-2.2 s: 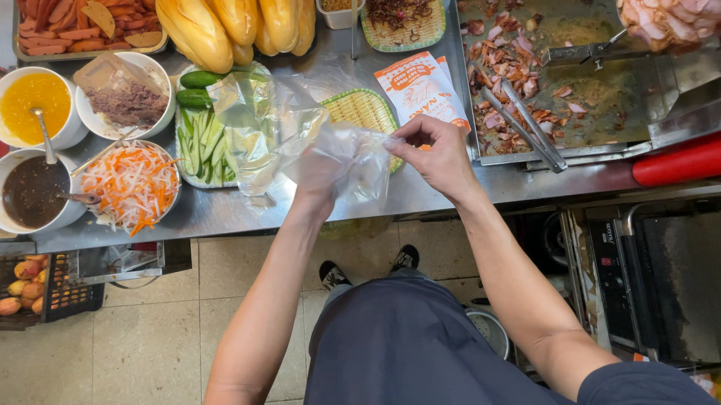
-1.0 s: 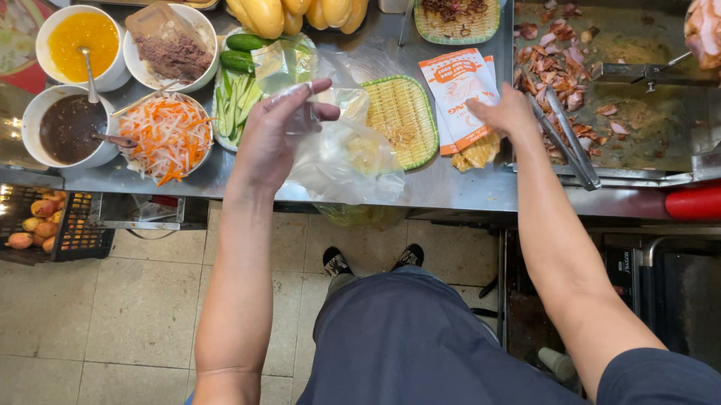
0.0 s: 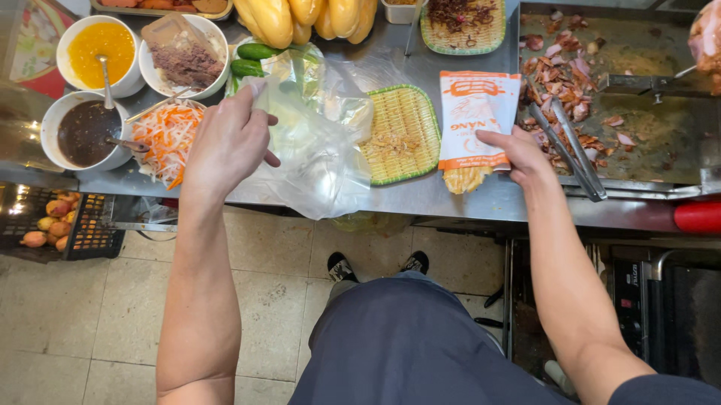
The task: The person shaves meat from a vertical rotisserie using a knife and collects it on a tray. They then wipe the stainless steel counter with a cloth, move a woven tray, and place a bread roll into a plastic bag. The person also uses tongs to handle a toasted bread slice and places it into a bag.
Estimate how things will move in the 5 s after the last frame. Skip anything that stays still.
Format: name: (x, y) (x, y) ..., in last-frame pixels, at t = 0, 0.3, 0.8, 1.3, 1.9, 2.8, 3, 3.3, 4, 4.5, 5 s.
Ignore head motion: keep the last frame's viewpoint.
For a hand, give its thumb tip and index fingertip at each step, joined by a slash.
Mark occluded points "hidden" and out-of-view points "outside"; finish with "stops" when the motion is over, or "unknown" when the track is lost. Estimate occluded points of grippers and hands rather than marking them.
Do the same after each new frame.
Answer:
translucent plastic carrier bag: (310, 158) (289, 156) (293, 129) (479, 117) (470, 48) (531, 187) (537, 184) (522, 210) (618, 195) (554, 167) (533, 186)
sandwiches in orange-and-white paper sleeves: (477, 124) (389, 168) (376, 165) (471, 116) (464, 78) (493, 200) (505, 188) (474, 206) (573, 189) (530, 163) (516, 195)
left hand: (262, 107)/(268, 89) (267, 88)/(278, 84) (302, 127)/(307, 85) (462, 192)/(476, 159) (434, 23)/outside (521, 139)/(507, 127) (473, 165)/(473, 151) (464, 155)/(454, 155) (528, 145)/(521, 149) (445, 120)/(438, 130) (511, 145)/(514, 135)
right hand: (478, 133)/(476, 125) (433, 172)/(407, 167) (414, 171)/(386, 170) (484, 122)/(463, 115) (481, 123)/(483, 83) (514, 126)/(504, 125) (485, 134)/(478, 134) (477, 167)/(492, 138) (523, 148)/(518, 142) (532, 176)/(525, 184) (509, 157)/(517, 141)

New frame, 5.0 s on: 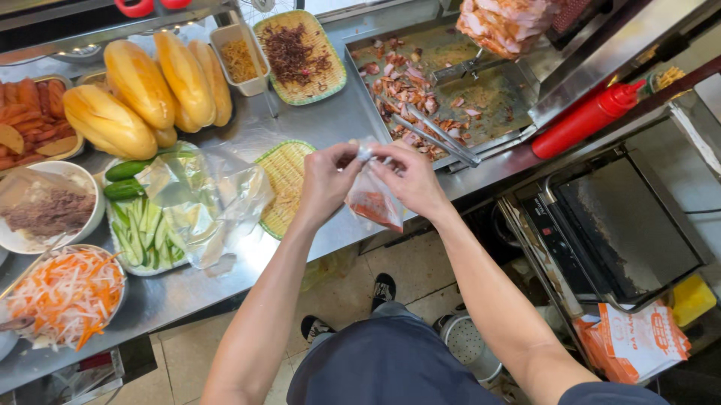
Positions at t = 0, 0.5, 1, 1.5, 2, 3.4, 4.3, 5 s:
translucent plastic carrier bag: (374, 194) (331, 151) outside outside stops
sandwiches in orange-and-white paper sleeves: (374, 204) (324, 165) outside outside outside stops
clear crumpled plastic bag: (208, 202) (208, 202) (208, 202) (206, 190) (206, 186) (223, 228) (188, 195) outside
left hand: (366, 159)/(366, 150) (290, 130)/(286, 105) (253, 121)/(254, 112) (177, 189)/(159, 193) (188, 238)/(172, 260) (171, 234)/(181, 234) (111, 184)/(113, 188) outside
right hand: (372, 168)/(372, 152) (344, 122)/(344, 123) outside outside (251, 155)/(258, 146) (181, 183)/(194, 171) (228, 205)/(217, 144) outside

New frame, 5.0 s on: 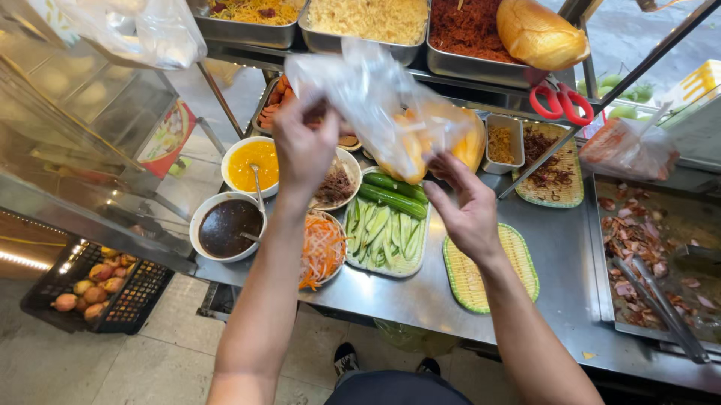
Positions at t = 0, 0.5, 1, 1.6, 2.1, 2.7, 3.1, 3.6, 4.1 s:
clear crumpled plastic bag: (372, 104) outside hidden hidden hidden hidden hidden hidden hidden
golden bread roll: (397, 152) (397, 152) (409, 143) (469, 232) (487, 244) (471, 222) (345, 216) (258, 215) (218, 217)
left hand: (334, 108)/(341, 99) (281, 15)/outside (395, 185)/(381, 167) (473, 267)/(449, 217) (479, 263)/(462, 216) (470, 272)/(474, 222) (337, 248)/(316, 196) (270, 258)/(224, 214) (244, 252)/(194, 216)
right hand: (428, 189)/(430, 156) (425, 196)/(428, 182) (416, 163)/(415, 167) (481, 249)/(507, 202) (509, 254)/(524, 205) (469, 260)/(486, 206) (369, 244)/(367, 175) (273, 240)/(279, 178) (286, 185)/(267, 178)

